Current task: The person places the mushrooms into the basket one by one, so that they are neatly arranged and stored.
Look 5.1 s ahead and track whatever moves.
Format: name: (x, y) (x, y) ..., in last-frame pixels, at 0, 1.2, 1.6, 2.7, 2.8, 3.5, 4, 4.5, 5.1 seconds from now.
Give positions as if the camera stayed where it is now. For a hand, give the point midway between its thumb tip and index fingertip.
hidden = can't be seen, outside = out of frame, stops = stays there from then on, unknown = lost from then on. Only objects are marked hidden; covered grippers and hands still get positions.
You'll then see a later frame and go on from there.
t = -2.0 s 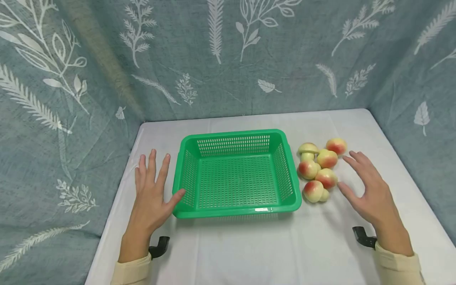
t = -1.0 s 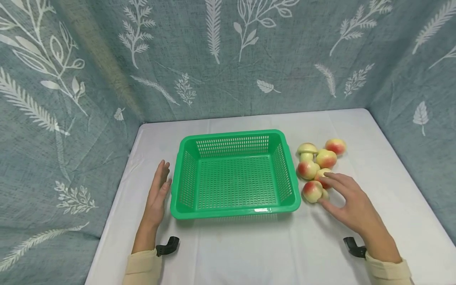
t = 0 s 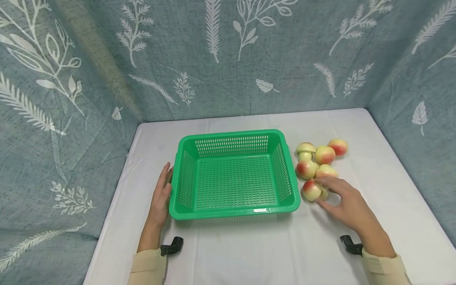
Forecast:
red and yellow toy mushroom: (313, 190) (312, 190) (311, 193) (319, 172) (318, 169) (306, 154) (294, 145) (282, 138) (263, 134)
right hand: (304, 190) (301, 183) (299, 185) (313, 165) (312, 162) (301, 148) (289, 139) (277, 131) (259, 127)

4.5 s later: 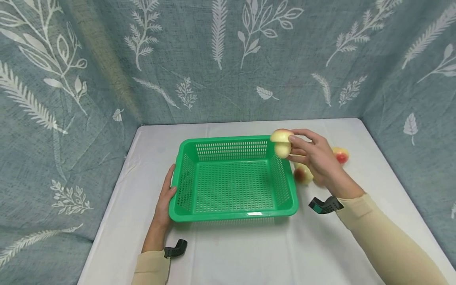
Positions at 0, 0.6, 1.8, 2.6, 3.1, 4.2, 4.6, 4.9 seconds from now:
red and yellow toy mushroom: (282, 142) (264, 139) (245, 158) (250, 163) stops
right hand: (278, 136) (260, 132) (240, 152) (244, 156) (243, 156) (243, 156) (244, 152) (245, 145)

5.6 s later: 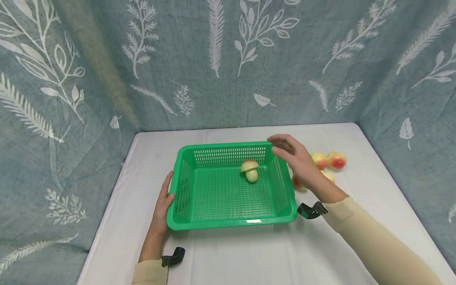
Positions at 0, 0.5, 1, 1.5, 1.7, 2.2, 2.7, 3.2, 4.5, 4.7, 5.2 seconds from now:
right hand: (262, 143) (291, 151) (304, 150) (318, 152) (327, 152) (319, 158) (307, 165) (307, 165) (312, 175) stops

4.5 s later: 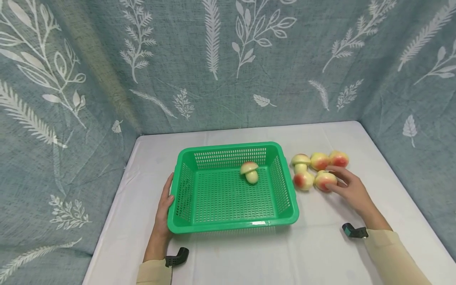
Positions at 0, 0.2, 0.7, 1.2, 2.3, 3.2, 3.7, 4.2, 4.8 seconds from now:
red and yellow toy mushroom: (326, 181) (325, 181) (326, 182) (327, 184) (326, 178) (317, 178) (325, 191) (326, 191) (329, 197)
right hand: (313, 175) (312, 176) (312, 177) (313, 179) (313, 176) (304, 176) (311, 187) (316, 186) (320, 188)

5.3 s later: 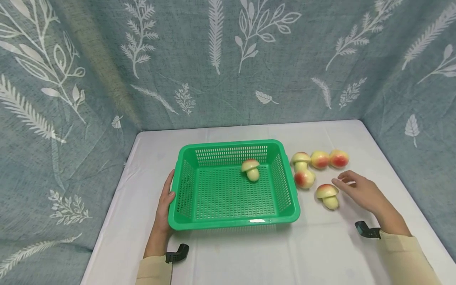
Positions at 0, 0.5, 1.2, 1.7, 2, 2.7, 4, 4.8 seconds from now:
red and yellow toy mushroom: (328, 196) (320, 201) (321, 201) (322, 193) (321, 184) (309, 173) (276, 174) (261, 185)
right hand: (322, 180) (308, 192) (308, 194) (312, 184) (312, 176) (302, 164) (266, 166) (250, 175)

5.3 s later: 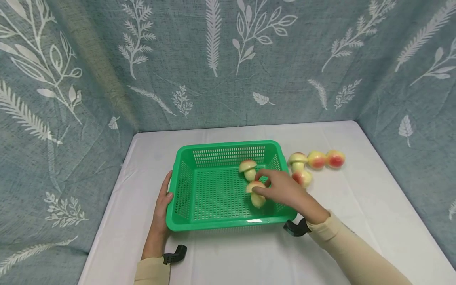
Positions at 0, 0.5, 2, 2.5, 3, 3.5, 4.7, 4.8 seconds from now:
red and yellow toy mushroom: (256, 193) (255, 202) (257, 203) stops
right hand: (244, 184) (243, 193) (245, 193) (244, 187) (262, 174) (293, 156) (294, 172) (294, 173)

